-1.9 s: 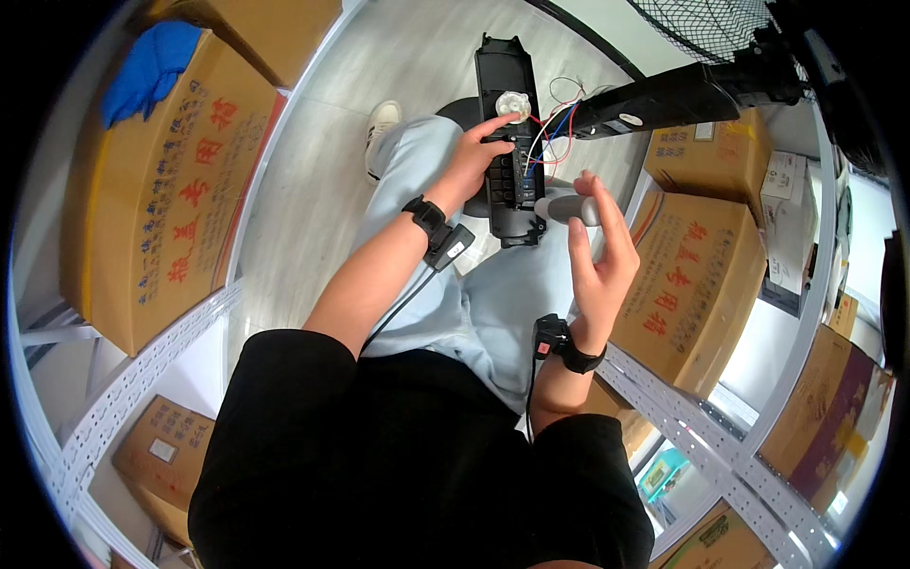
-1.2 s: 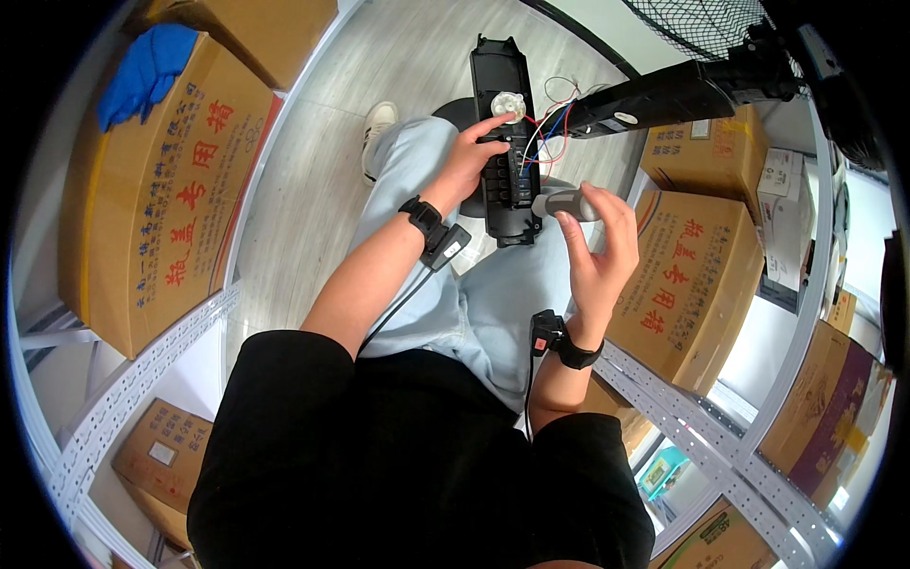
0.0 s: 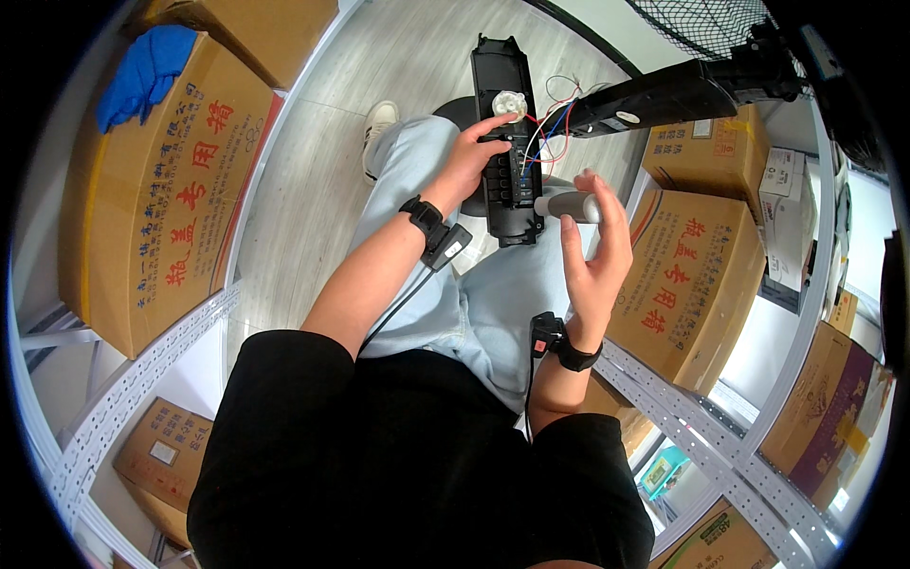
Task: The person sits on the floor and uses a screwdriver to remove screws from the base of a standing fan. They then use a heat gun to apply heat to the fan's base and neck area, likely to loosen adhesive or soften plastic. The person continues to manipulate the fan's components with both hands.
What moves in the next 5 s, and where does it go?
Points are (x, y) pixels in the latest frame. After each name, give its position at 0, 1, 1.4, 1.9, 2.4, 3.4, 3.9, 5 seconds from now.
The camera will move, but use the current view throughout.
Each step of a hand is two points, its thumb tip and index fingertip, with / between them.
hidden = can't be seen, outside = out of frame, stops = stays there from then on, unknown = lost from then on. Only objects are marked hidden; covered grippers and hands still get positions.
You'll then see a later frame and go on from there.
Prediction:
grey-handled screwdriver: (564, 206) (563, 209) (564, 209) (564, 208) (565, 209) (561, 210) (573, 205) (583, 176)
right hand: (565, 218)/(588, 181) (560, 219)/(584, 181) (557, 215)/(585, 183) (562, 218)/(583, 182) (557, 216)/(581, 185) (559, 221)/(578, 189) (572, 222)/(601, 201) (585, 187)/(620, 172)

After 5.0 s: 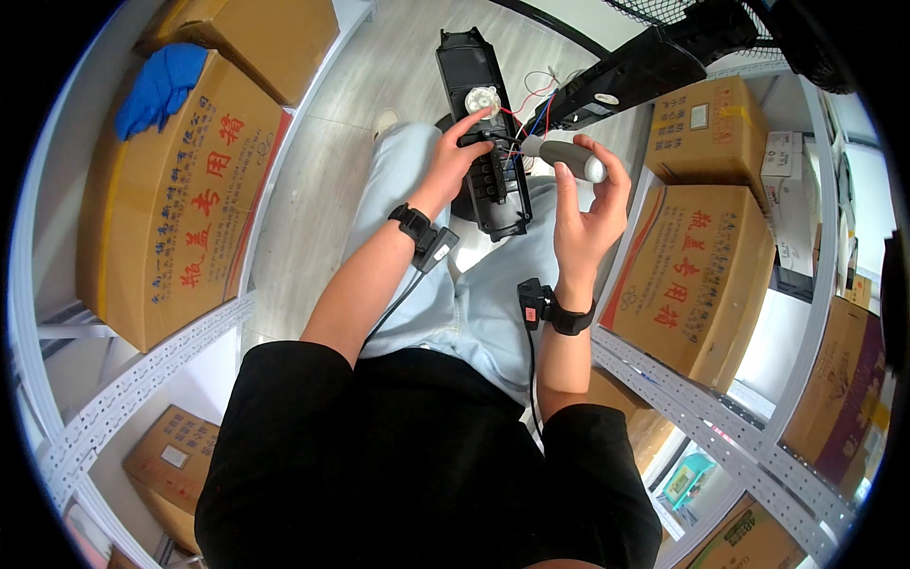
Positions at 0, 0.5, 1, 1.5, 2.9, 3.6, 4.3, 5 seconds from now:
grey-handled screwdriver: (557, 154) (545, 144) (551, 136) (564, 142) (535, 139) (540, 137) (533, 134) (527, 133)
right hand: (561, 165)/(593, 146) (548, 155)/(579, 133) (560, 142)/(589, 121) (576, 148)/(608, 130) (540, 153)/(562, 127) (539, 146)/(564, 127) (538, 147)/(560, 123) (528, 151)/(553, 119)

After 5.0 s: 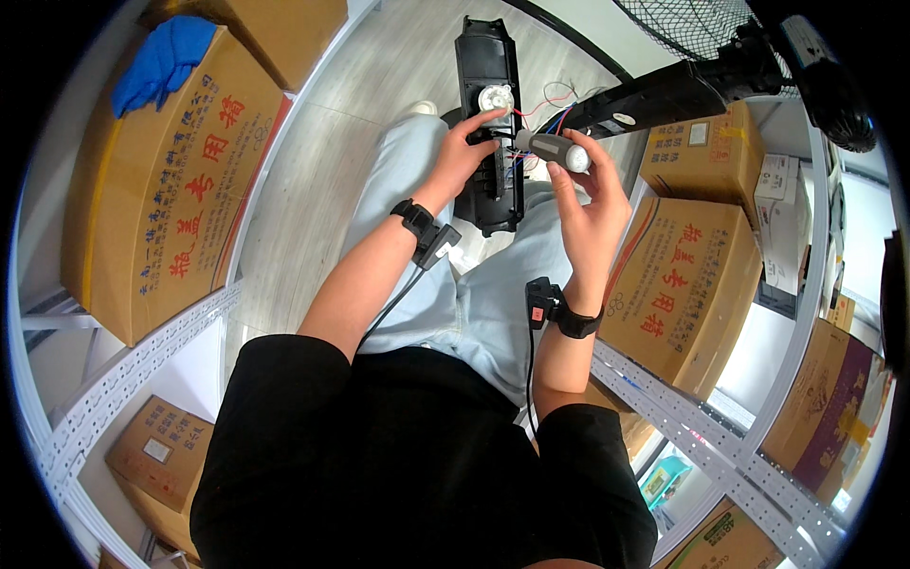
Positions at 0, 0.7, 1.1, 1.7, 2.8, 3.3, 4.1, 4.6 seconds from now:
grey-handled screwdriver: (547, 147) (551, 144) (557, 144) (584, 166) (595, 156) (593, 164) (606, 156) (611, 152)
black fan control panel cover: (491, 128) (490, 127) (491, 127) (487, 122) (545, 74) (576, 95) (600, 89) (602, 78)
black pedestal fan: (651, 97) (651, 97) (651, 97) (651, 97) (614, 118) (623, 132) (630, 125) (624, 118)
left hand: (501, 147)/(507, 113) (499, 146)/(506, 113) (502, 146)/(509, 114) (494, 143)/(500, 111) (520, 97)/(517, 85) (547, 101)/(557, 84) (571, 105)/(583, 91) (572, 97)/(587, 88)
right hand: (547, 165)/(575, 135) (546, 159)/(574, 134) (552, 151)/(585, 146) (575, 167)/(600, 152) (614, 130)/(605, 126) (598, 131)/(588, 128) (624, 134)/(617, 133) (629, 118)/(619, 123)

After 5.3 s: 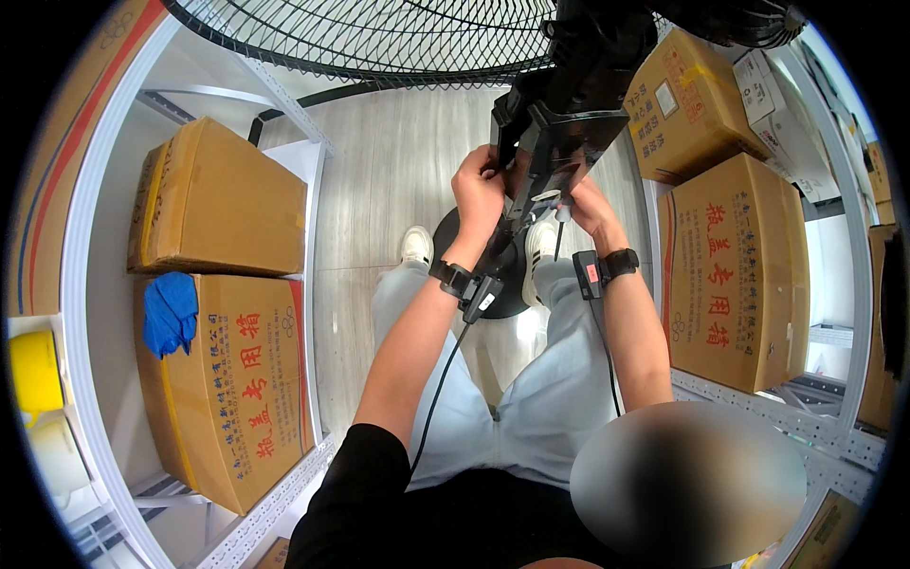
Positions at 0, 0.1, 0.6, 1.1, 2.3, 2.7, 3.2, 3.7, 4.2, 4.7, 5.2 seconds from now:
black fan control panel cover: (508, 135) (506, 134) (506, 135) (491, 130) (465, 132) (460, 129) (451, 129) (458, 132) (476, 135) (506, 143) (505, 138)
black pedestal fan: (562, 151) (561, 150) (565, 149) (540, 146) (510, 148) (510, 145) (503, 143) (507, 142) (517, 149) (555, 155) (549, 142)
left hand: (500, 169)/(499, 151) (497, 171)/(503, 155) (508, 175)/(508, 152) (503, 179)/(506, 153) (486, 183)/(486, 152) (491, 211)/(488, 169) (485, 193)/(482, 169) (481, 202)/(486, 169) (490, 178)/(499, 169) (502, 177)/(502, 163) (494, 178)/(499, 161)
right hand: (555, 176)/(551, 174) (551, 178)/(548, 176) (571, 177)/(570, 178) (557, 175)/(551, 172) (542, 181)/(541, 192) (543, 179)/(535, 188) (542, 181)/(540, 192) (548, 174)/(538, 190) (547, 173)/(539, 189) (556, 178)/(549, 191) (555, 174)/(546, 187)

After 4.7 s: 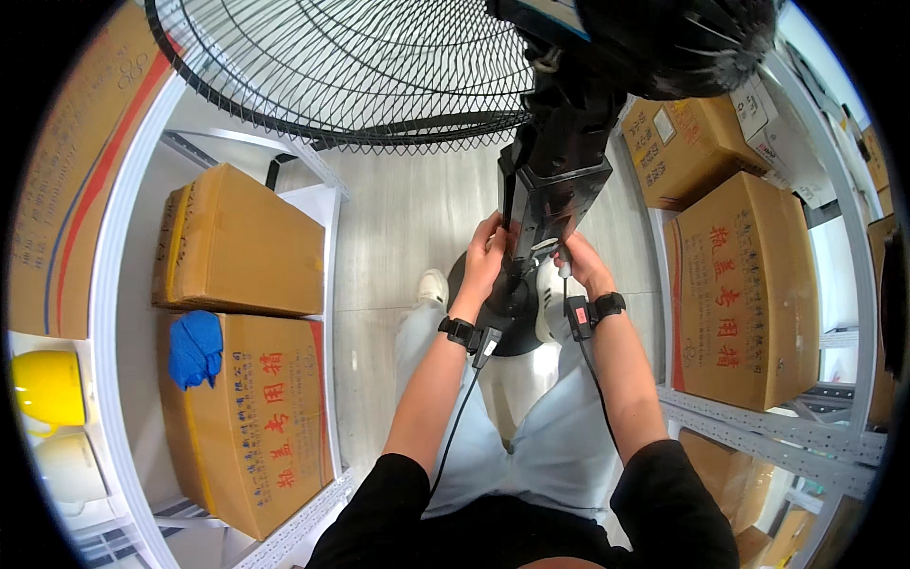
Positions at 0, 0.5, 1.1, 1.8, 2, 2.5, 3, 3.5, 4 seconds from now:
black fan control panel cover: (506, 192) (505, 187) (517, 195) (518, 193) (515, 192) (517, 193) (521, 197) (523, 199) (528, 194)
black pedestal fan: (555, 199) (548, 187) (568, 192) (570, 190) (566, 189) (569, 189) (571, 194) (571, 185) (576, 185)
left hand: (503, 226)/(503, 211) (496, 227)/(500, 210) (505, 225)/(510, 208) (505, 224)/(512, 208) (503, 224)/(508, 207) (501, 228)/(511, 213) (505, 230)/(515, 212) (495, 222)/(521, 237) (497, 223)/(519, 241)

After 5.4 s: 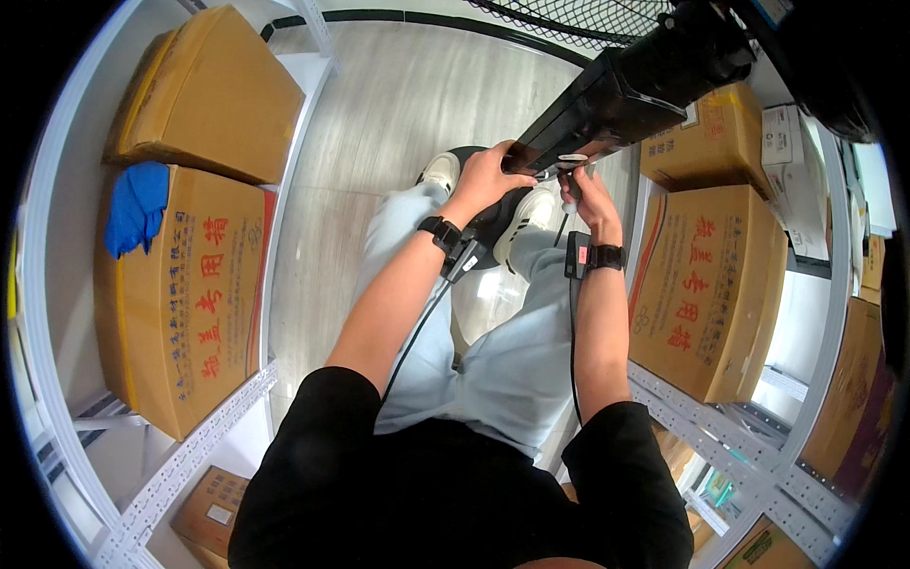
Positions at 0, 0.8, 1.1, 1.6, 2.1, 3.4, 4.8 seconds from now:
grey-handled screwdriver: (573, 191) (590, 186) (587, 183) (583, 183) (582, 171) (556, 154) (551, 159)
black fan control panel cover: (552, 114) (561, 110) (556, 107) (538, 103) (496, 85) (523, 77) (501, 72)
black pedestal fan: (604, 119) (613, 119) (604, 120) (581, 125) (542, 107) (492, 88) (463, 88)
left hand: (536, 183)/(522, 151) (545, 179)/(529, 140) (547, 178)/(528, 136) (543, 175)/(525, 139) (532, 160)/(518, 127) (500, 144)/(483, 110) (501, 178)/(493, 155)
right hand: (579, 163)/(567, 168) (595, 166)/(585, 155) (587, 160)/(582, 161) (575, 162)/(570, 161) (568, 163)/(561, 136) (541, 166)/(540, 149) (539, 171)/(529, 151)

